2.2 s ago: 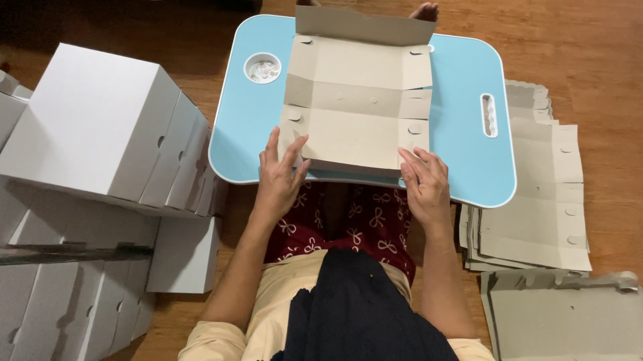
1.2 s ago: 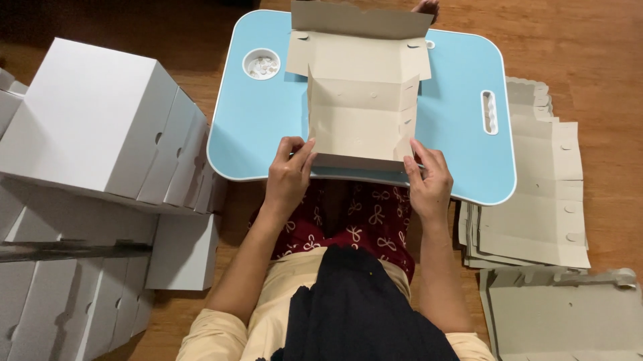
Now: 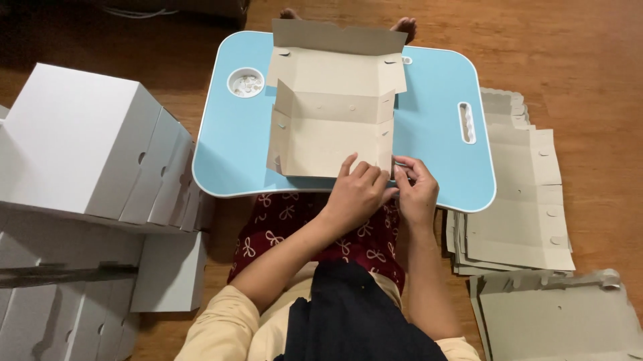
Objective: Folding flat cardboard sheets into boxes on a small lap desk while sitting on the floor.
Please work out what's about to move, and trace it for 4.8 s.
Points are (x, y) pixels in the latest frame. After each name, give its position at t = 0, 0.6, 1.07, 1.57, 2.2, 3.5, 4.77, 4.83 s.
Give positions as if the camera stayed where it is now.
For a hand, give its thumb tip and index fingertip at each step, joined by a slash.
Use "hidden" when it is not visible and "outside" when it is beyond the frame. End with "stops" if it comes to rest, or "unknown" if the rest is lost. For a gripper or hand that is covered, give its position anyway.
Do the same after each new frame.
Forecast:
cardboard sheet folding into a white box: (336, 105) (335, 104) (336, 103) (345, 99) (346, 97) (356, 93) (347, 100) (352, 101)
left hand: (391, 187)/(383, 174) (385, 172)/(389, 154) (384, 170)/(390, 161) (378, 167)/(383, 161) (384, 167)/(385, 160) (374, 162)/(382, 138) (335, 146)/(346, 115) (301, 140)/(306, 112)
right hand: (397, 168)/(395, 155) (388, 167)/(389, 158) (387, 167)/(388, 155) (388, 162)/(389, 153) (381, 160)/(383, 150) (391, 154)/(399, 147) (402, 152)/(411, 144) (412, 150)/(421, 142)

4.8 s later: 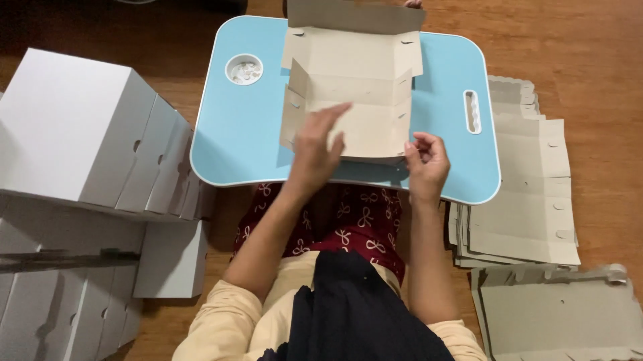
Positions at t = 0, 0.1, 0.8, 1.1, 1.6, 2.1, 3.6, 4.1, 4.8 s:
cardboard sheet folding into a white box: (352, 88) (356, 89) (352, 98) (363, 96) (375, 94) (376, 91) (372, 102) (365, 102) (361, 105)
left hand: (338, 136)/(349, 104) (303, 129)/(308, 100) (309, 144)/(301, 126) (339, 146)/(330, 122) (349, 147)/(340, 124) (348, 146)/(340, 126) (344, 74)/(341, 64) (411, 90)/(416, 79) (391, 122)/(401, 114)
right hand: (408, 142)/(417, 134) (418, 140)/(427, 132) (326, 162)/(325, 136) (357, 165)/(365, 137) (362, 162)/(370, 137) (360, 160)/(367, 136) (439, 115)/(439, 121) (419, 134)/(419, 138) (425, 130)/(421, 128)

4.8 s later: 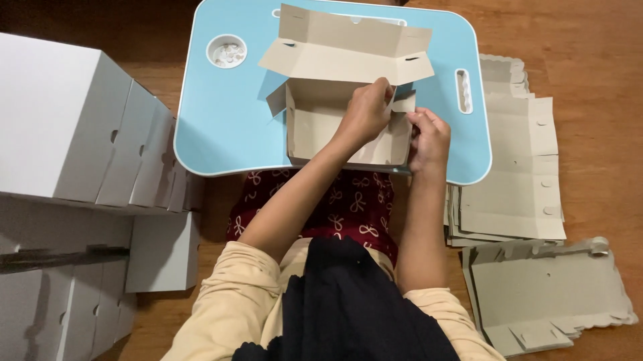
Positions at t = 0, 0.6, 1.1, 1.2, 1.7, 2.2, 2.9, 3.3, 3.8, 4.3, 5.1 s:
cardboard sheet folding into a white box: (347, 90) (345, 90) (344, 89) (345, 89) (346, 88) (347, 86) (349, 82) (357, 92) (362, 94) (354, 94) (368, 98)
left hand: (378, 107)/(388, 98) (378, 113)/(389, 98) (382, 115)/(389, 96) (381, 115)/(388, 95) (384, 116)/(389, 106) (387, 116)/(390, 108) (399, 125)/(399, 119) (278, 93)/(286, 73) (296, 118)/(297, 110) (297, 107)/(300, 98) (308, 127)/(311, 121)
right hand: (413, 115)/(409, 112) (400, 110)/(399, 115) (398, 111)/(398, 114) (397, 111)/(397, 114) (392, 108)/(394, 114) (393, 107)/(395, 116) (405, 102)/(401, 103) (426, 100)/(421, 90) (305, 131)/(307, 99) (304, 151)/(293, 136) (298, 97)/(310, 106)

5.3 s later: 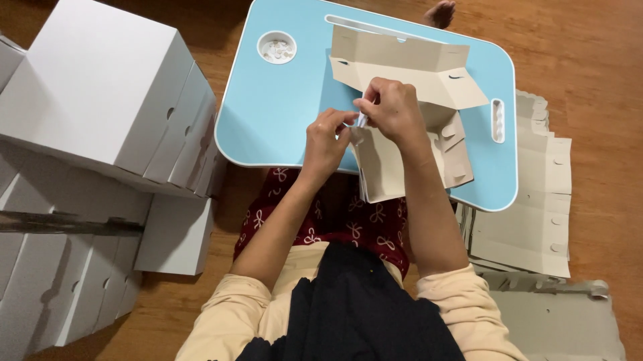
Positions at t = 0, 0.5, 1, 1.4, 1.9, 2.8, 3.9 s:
cardboard sheet folding into a white box: (414, 110) (408, 126) (409, 131) stops
left hand: (347, 130)/(355, 117) (356, 139)/(345, 125) (355, 142)/(348, 126) (359, 143)/(352, 125) (358, 144)/(352, 126) (359, 141)/(354, 127) (360, 143)/(350, 132)
right hand: (360, 103)/(367, 106) (368, 143)/(367, 130) (374, 152)/(372, 125) (376, 151)/(378, 139) (376, 152)/(378, 140) (371, 150)/(371, 138) (363, 153)/(361, 137)

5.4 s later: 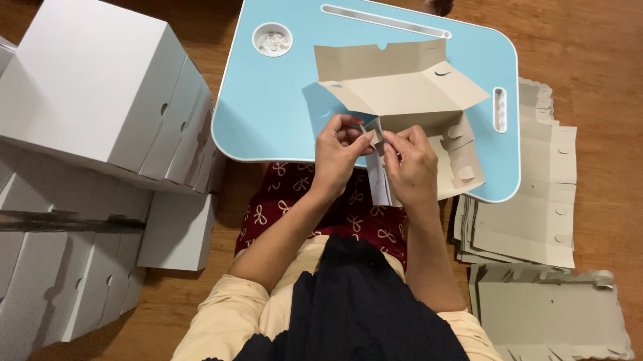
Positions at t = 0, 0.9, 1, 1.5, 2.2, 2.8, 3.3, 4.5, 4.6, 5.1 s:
left hand: (370, 133)/(362, 122) (366, 134)/(357, 129) (368, 134)/(360, 131) (371, 141)/(358, 129) (360, 140)/(358, 127) (370, 141)/(367, 128) (370, 139)/(369, 127) (367, 144)/(378, 136) stops
right hand: (387, 144)/(384, 132) (378, 145)/(378, 138) (379, 144)/(378, 135) (375, 145)/(371, 128) (392, 141)/(383, 117) (396, 145)/(391, 126) (391, 144)/(386, 127) (386, 148)/(384, 134) stops

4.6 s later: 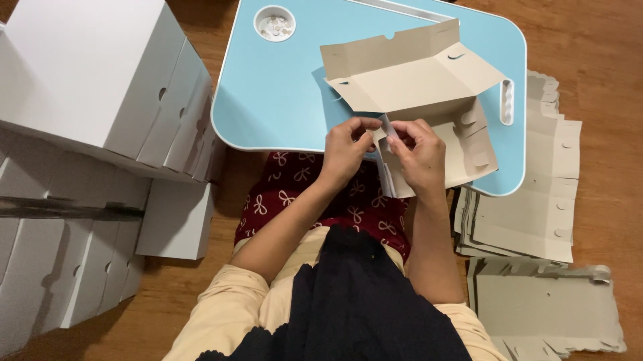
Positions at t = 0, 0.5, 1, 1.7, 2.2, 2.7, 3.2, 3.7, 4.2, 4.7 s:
cardboard sheet folding into a white box: (422, 108) (423, 108) (423, 109) (421, 111) (410, 107) (412, 106) (418, 88) (379, 109) (381, 97) (384, 87)
left hand: (369, 134)/(380, 122) (372, 136)/(384, 126) (370, 139)/(382, 131) (376, 126)/(366, 115) (364, 118)/(353, 113) (358, 116)/(353, 123) (354, 96)/(346, 72) (441, 178)/(413, 134) (423, 148)/(422, 145) (418, 142)/(420, 142)
right hand: (389, 139)/(389, 126) (388, 140)/(390, 128) (387, 141)/(388, 126) (382, 139)/(378, 125) (377, 151)/(371, 126) (541, 61)/(537, 68) (524, 53)/(537, 23) (447, 151)/(448, 143) (434, 157)/(437, 159) (439, 147)/(443, 142)

